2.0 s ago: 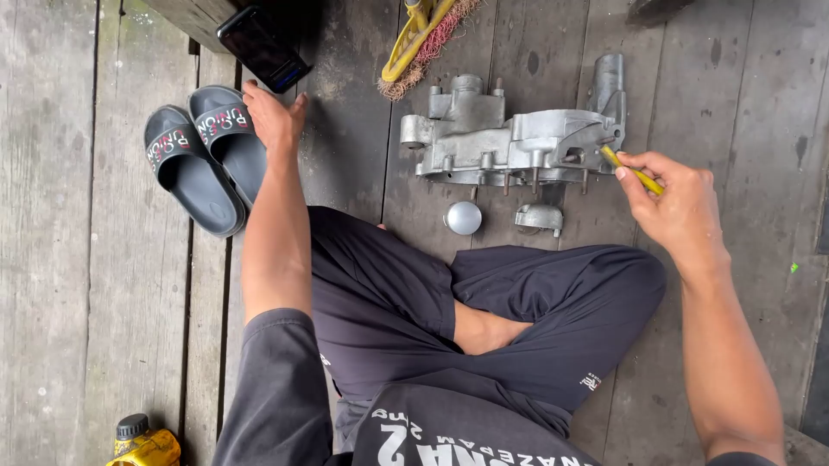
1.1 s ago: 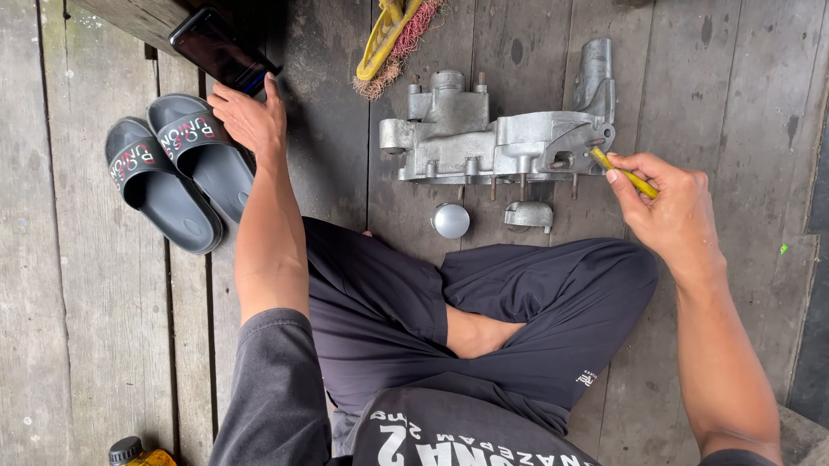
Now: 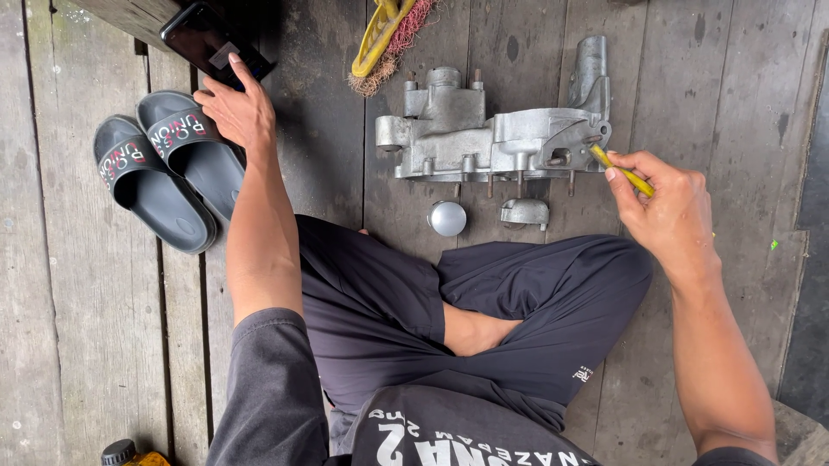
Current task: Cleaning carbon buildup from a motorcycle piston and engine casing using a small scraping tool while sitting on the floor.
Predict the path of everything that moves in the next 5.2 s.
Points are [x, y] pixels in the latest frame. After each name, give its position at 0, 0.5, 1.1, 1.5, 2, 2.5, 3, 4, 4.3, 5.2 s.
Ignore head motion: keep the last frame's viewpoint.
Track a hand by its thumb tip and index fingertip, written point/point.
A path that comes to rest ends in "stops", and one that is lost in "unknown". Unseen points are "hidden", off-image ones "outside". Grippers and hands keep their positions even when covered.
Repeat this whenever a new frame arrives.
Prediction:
yellow scraping tool: [645, 188] [644, 185] [647, 187] [656, 186] [651, 191] [651, 193] [665, 178] [658, 185] [655, 186] [651, 190]
left hand: [232, 57]/[220, 83] [254, 68]/[218, 84] [253, 63]/[217, 81] [258, 83]/[220, 80] [261, 86]/[222, 83] stops
right hand: [617, 175]/[617, 160] [617, 174]/[617, 158] [620, 174]/[620, 157] [629, 175]/[630, 159] [624, 178]/[624, 163] [620, 184]/[619, 167] [636, 165]/[637, 152] [627, 168]/[626, 153] [620, 173]/[621, 158] [618, 181]/[616, 164]

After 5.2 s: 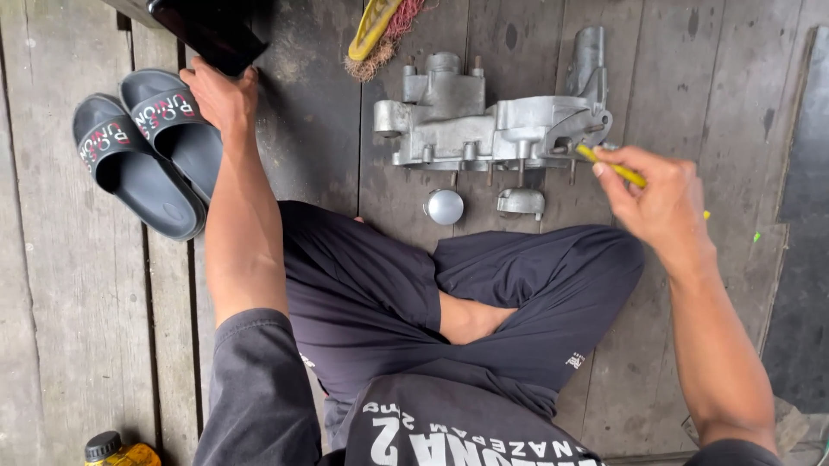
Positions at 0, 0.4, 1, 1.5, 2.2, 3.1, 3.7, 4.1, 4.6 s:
yellow scraping tool: [637, 179] [647, 172] [644, 187] [638, 179] [630, 173] [619, 166] stops
left hand: [249, 71]/[209, 66] [241, 90]/[207, 89] [341, 138]/[325, 130] [355, 157]/[342, 140] [251, 91]/[215, 88] [240, 54]/[217, 70] [247, 39]/[199, 46] [204, 18]/[194, 39] [239, 48]/[202, 50]
right hand: [606, 170]/[604, 153] [612, 166]/[610, 151] [615, 176]/[615, 161] [611, 165]/[606, 155] [608, 160]/[610, 143] [594, 151]/[597, 137] [594, 154]/[596, 140] stops

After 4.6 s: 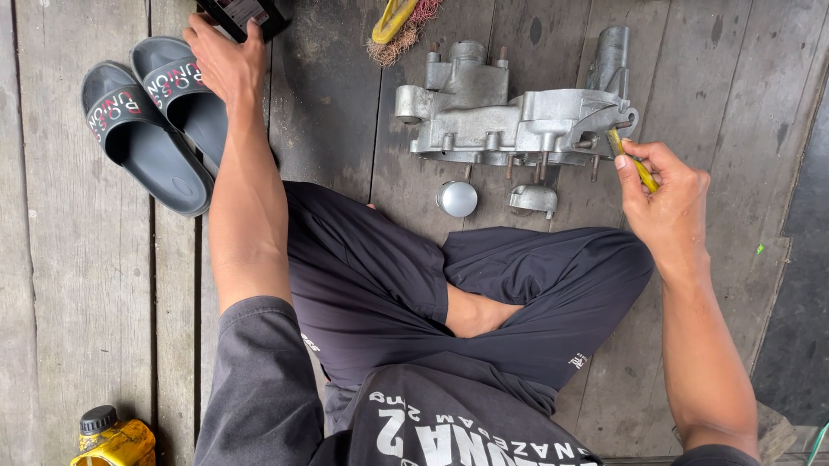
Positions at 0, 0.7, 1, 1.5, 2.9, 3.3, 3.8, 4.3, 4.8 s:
yellow scraping tool: [648, 180] [648, 179] [652, 178] [684, 238] [574, 433] [546, 392] [541, 398] [522, 398] [515, 394]
silver piston: [456, 198] [456, 198] [456, 198] [456, 198] [503, 324] [467, 305] [460, 297] [447, 284] [445, 282]
left hand: [251, 21]/[211, 20] [224, 1]/[203, 13] outside/[201, 13] [317, 62]/[297, 54] [513, 335]/[531, 340] [481, 312]/[502, 303] [475, 302]/[493, 294] [457, 291]/[480, 279] [456, 290]/[479, 277]
right hand: [624, 163]/[627, 150] [624, 161]/[627, 149] [627, 159]/[631, 147] [658, 218]/[667, 195] [542, 421]/[540, 416] [515, 390]/[514, 381] [502, 396]/[502, 387] [492, 397]/[491, 394] [484, 396]/[484, 389]

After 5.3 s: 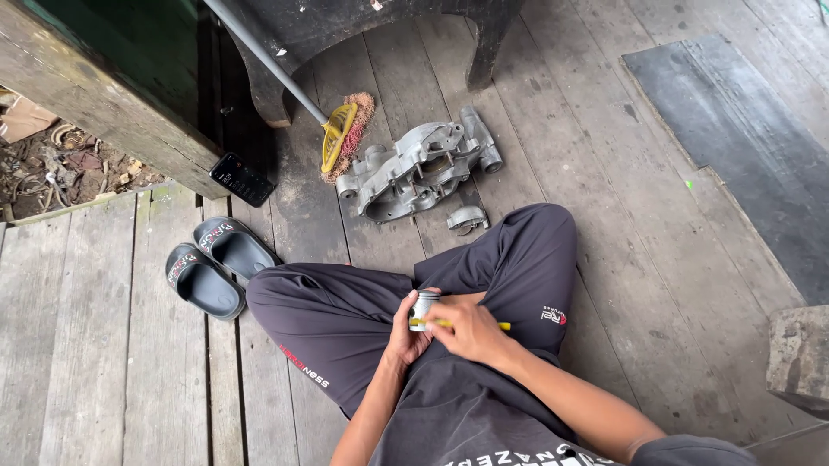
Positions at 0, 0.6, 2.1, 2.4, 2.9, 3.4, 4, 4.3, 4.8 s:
yellow scraping tool: [459, 324] [460, 321] [456, 327] [461, 321] [464, 302] [455, 311] [455, 305] stops
silver piston: [424, 311] [425, 310] [418, 312] [418, 307] [423, 302] [411, 300] stops
left hand: [415, 290]/[436, 287] [412, 291]/[436, 287] [410, 295]/[433, 283] [404, 290]/[427, 286] [411, 281]/[434, 277] [399, 280]/[422, 275] stops
right hand: [431, 330]/[431, 326] [433, 327]/[431, 321] [428, 330]/[426, 327] [434, 323]/[432, 322] [437, 304]/[433, 298] [429, 315]/[424, 310] [427, 306]/[424, 301] [427, 309]/[424, 304] [431, 302]/[432, 298]

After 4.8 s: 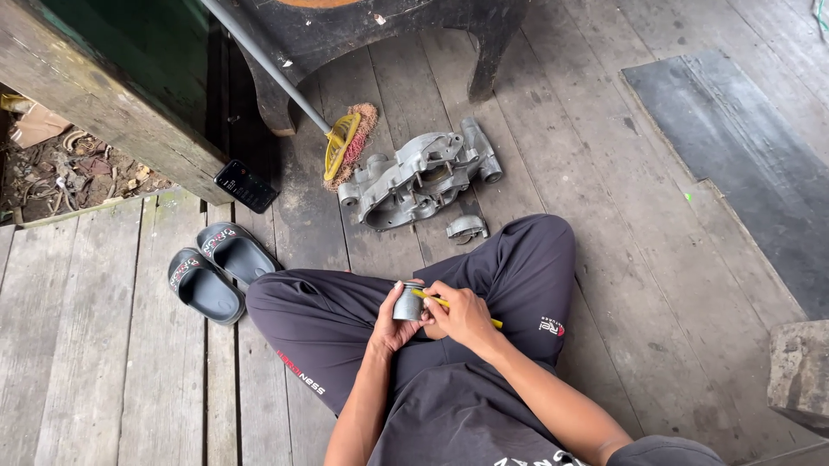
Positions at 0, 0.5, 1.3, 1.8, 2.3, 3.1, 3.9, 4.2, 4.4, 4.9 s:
right hand: [429, 304]/[430, 299] [429, 310]/[426, 305] [432, 310]/[429, 305] [430, 310]/[428, 307] [429, 312]/[427, 310] [428, 308]/[426, 305] [431, 305]/[428, 301] [436, 296]/[435, 290] [431, 315]/[428, 310] [431, 321]/[426, 315]

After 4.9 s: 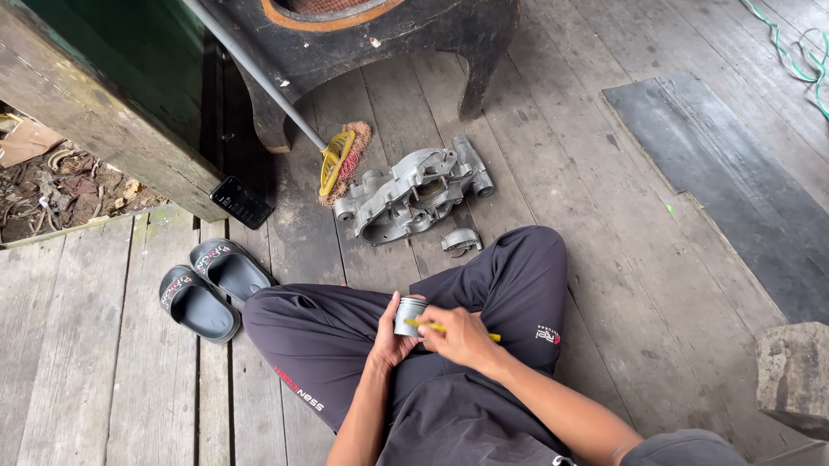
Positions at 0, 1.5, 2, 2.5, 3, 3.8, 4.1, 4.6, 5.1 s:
yellow scraping tool: [452, 330] [447, 331] [450, 329] [452, 328] [440, 317] [441, 333] [438, 330] [440, 327] [451, 332]
left hand: [395, 291]/[422, 295] [394, 291]/[422, 296] [394, 291]/[422, 295] [395, 291]/[422, 294] [409, 299]/[414, 292] [393, 296]/[400, 289] [388, 293]/[401, 288] [386, 297]/[408, 293] [401, 301]/[430, 306]
right hand: [427, 333]/[422, 327] [422, 331]/[418, 328] [423, 334]/[421, 330] [426, 330]/[422, 323] [426, 313]/[424, 306] [424, 329]/[425, 323] [421, 325]/[422, 321] [419, 322]/[416, 319] [426, 337]/[421, 331]

